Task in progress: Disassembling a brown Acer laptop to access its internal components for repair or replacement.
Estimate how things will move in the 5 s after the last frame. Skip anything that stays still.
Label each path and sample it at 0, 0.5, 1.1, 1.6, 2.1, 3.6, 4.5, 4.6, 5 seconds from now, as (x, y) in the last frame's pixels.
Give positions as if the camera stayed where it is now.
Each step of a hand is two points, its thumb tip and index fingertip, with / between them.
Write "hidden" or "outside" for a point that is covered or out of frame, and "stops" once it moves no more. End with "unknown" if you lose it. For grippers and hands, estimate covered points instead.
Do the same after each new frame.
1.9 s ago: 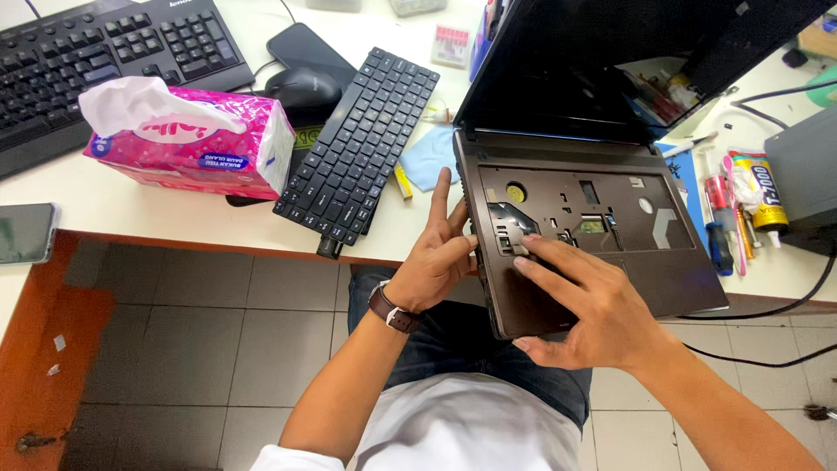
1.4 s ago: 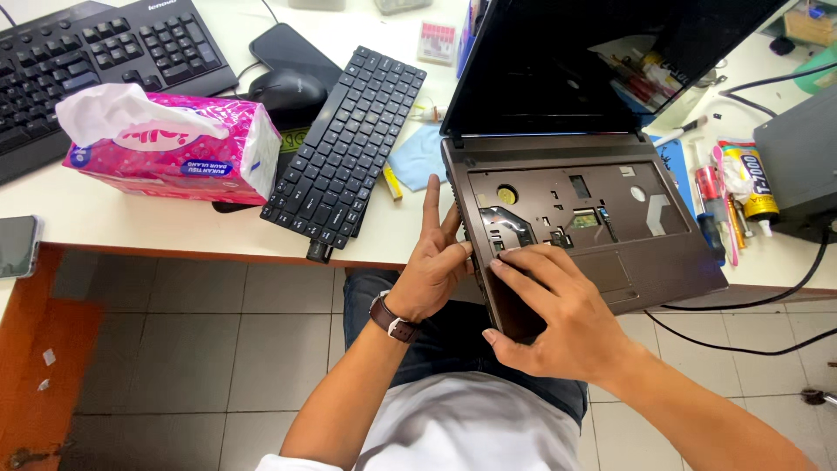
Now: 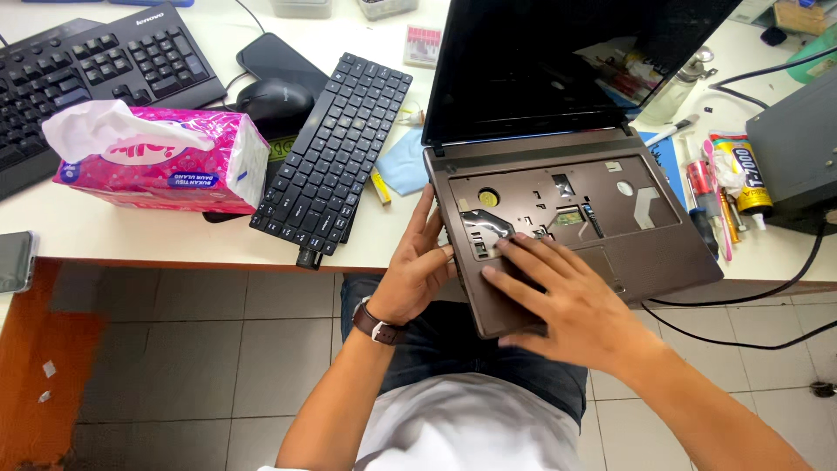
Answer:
brown Acer laptop: (565, 170) (562, 164) (546, 163) (565, 151) (573, 154) (635, 159) (615, 156) (614, 148) (601, 146)
left hand: (450, 254)/(427, 188) (436, 239)/(432, 194) (478, 245)/(440, 211) (554, 235)/(518, 182) (637, 304)/(653, 237) (665, 293)/(694, 243) (686, 298)/(712, 215) (716, 297)/(718, 218) (735, 297)/(738, 225)
right hand: (495, 351)/(487, 275) (539, 293)/(528, 254) (600, 297)/(593, 228) (637, 250)/(673, 215) (683, 294)/(674, 254) (689, 298)/(693, 244) (682, 302)/(673, 244) (681, 295)/(672, 245) (690, 297)/(675, 248)

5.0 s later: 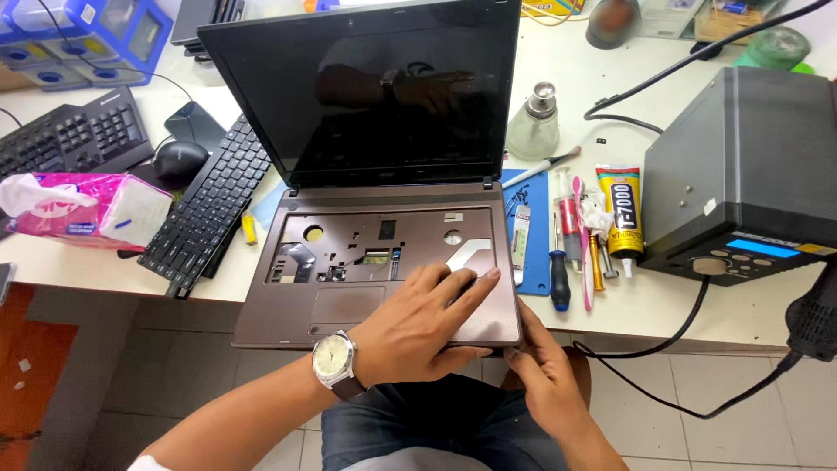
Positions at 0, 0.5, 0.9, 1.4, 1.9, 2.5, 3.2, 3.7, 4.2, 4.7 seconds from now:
brown Acer laptop: (382, 196) (382, 203) (372, 211) (348, 219) (368, 219) (384, 206) (358, 218) (333, 284) (343, 259) (337, 272)
left hand: (485, 355)/(495, 278) (481, 356)/(486, 256) (448, 380)/(468, 291) (225, 351)/(184, 276) (291, 335)/(245, 295) (314, 354)/(236, 315) (319, 351)/(288, 312) (320, 349)/(288, 309) (319, 348)/(284, 307) (281, 362)/(203, 308)
right hand: (508, 348)/(508, 294) (473, 355)/(504, 291) (494, 336)/(519, 292) (480, 320)/(499, 300) (479, 343)/(494, 322) (498, 348)/(488, 304) unknown

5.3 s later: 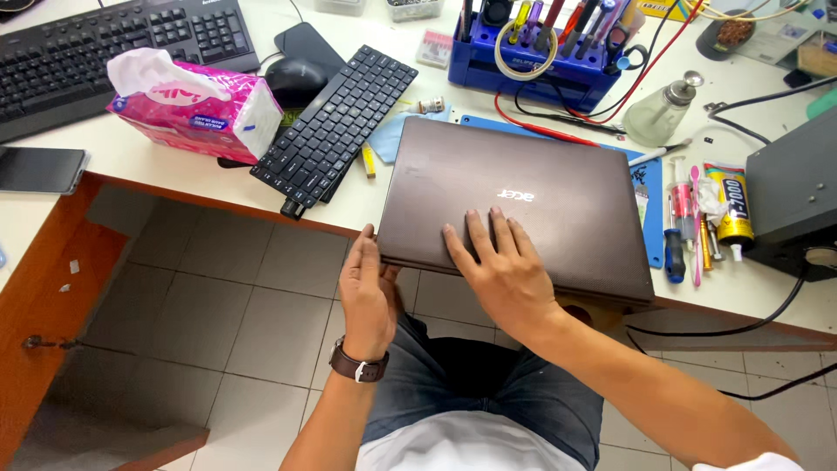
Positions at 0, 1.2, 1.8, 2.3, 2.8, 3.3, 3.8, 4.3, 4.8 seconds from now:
brown Acer laptop: (517, 209) (620, 81) (536, 202) (533, 203) (507, 204) (500, 200) (507, 199) (496, 201) (494, 194)
left hand: (377, 245)/(371, 226) (479, 109)/(442, 88) (449, 174)/(387, 132) (460, 173)/(416, 140) (444, 170)/(402, 137) (439, 165)/(393, 139) (463, 174)/(427, 141) (519, 297)/(574, 244) (543, 296)/(579, 232)
right hand: (476, 260)/(451, 232) (639, 203)/(793, 132) (675, 282)/(694, 236) (661, 266)/(675, 234) (626, 256)/(634, 231) (588, 249)/(614, 233) (635, 221)/(619, 200) (659, 195)/(644, 194) (636, 203)/(634, 203)

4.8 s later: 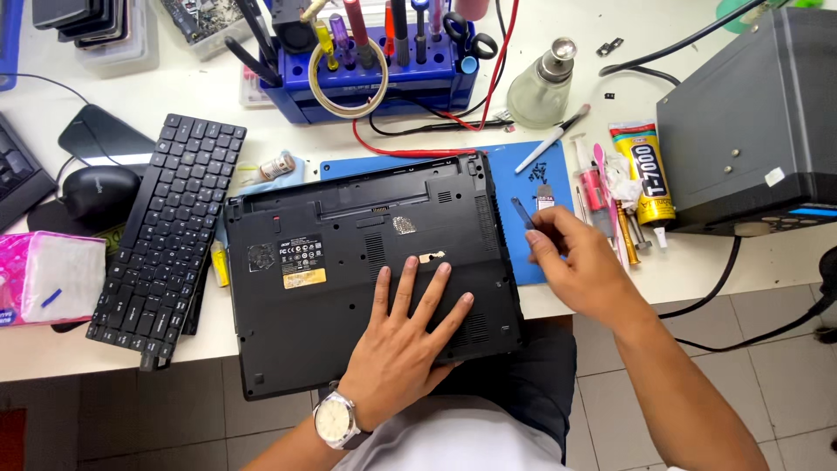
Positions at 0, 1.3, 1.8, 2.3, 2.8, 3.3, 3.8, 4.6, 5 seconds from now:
brown Acer laptop: (370, 272) (354, 263) (357, 269) (361, 271) (360, 273) (362, 275) (370, 276) (378, 285) (385, 287)
dark blue tweezers: (526, 218) (513, 176) (509, 180) (508, 180) (514, 180) (517, 184) (528, 187) (509, 205) (504, 196)
left hand: (459, 367)/(473, 296) (465, 364)/(464, 320) (445, 361)/(444, 312) (418, 354)/(433, 306) (421, 353)/(439, 311) (425, 355)/(441, 317) (435, 359)/(448, 319) (450, 350)/(452, 302) (479, 380)/(476, 306)
right hand: (531, 231)/(531, 227) (485, 204)/(481, 181) (482, 200)/(478, 186) (482, 199)/(475, 185) (501, 187)/(483, 180) (505, 200)/(484, 184) (515, 205)/(497, 187) (483, 216)/(481, 198) (494, 216)/(500, 185)

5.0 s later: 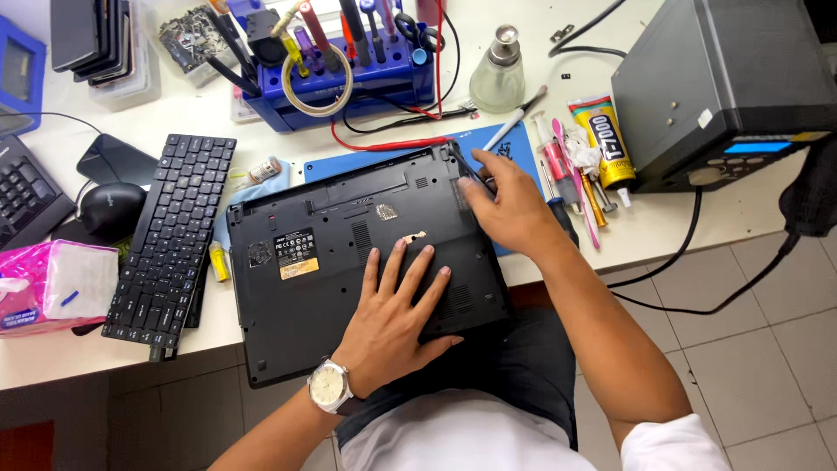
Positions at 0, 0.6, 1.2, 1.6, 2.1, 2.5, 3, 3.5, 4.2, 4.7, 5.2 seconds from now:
dark blue tweezers: (473, 173) (489, 197) stops
left hand: (460, 341)/(450, 270) (464, 336)/(476, 280) (468, 326)/(487, 279) (470, 323)/(521, 264) (470, 321)/(510, 270) (472, 320)/(514, 267) (473, 317)/(512, 269) (477, 325)/(508, 274) (431, 338)/(415, 281) (457, 335)/(456, 310) (463, 317)/(457, 294)
right hand: (461, 188)/(467, 162) (490, 204)/(491, 180) (518, 303)/(512, 287) (500, 311)/(511, 286) (505, 307)/(520, 281) (504, 308)/(517, 282) (506, 306)/(518, 280) (494, 317)/(512, 283) (486, 300)/(509, 265) (488, 297)/(510, 268) (464, 322)/(467, 283)

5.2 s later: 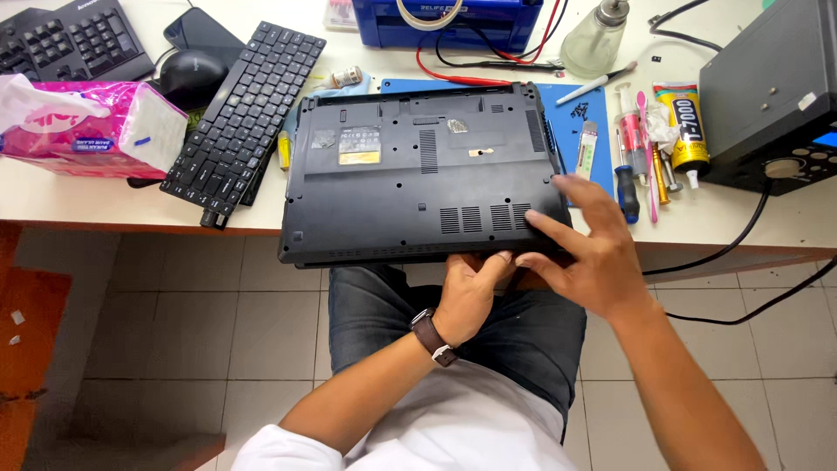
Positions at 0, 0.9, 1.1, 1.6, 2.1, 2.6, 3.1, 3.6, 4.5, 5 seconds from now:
left hand: (513, 250)/(510, 230) (517, 247)/(525, 234) (513, 250)/(522, 231) (519, 246)/(522, 223) (524, 241)/(522, 224) (513, 249)/(511, 234) (525, 245)/(527, 241) (522, 243)/(525, 238) (378, 140)/(318, 123) (345, 123)/(278, 115)
right hand: (524, 244)/(540, 204) (509, 248)/(498, 222) (510, 246)/(498, 219) (511, 241)/(505, 220) (518, 234)/(516, 218) (526, 238)/(573, 192) (533, 237)/(572, 201) (541, 215)/(606, 155) (530, 220)/(564, 172) (527, 228)/(557, 181)

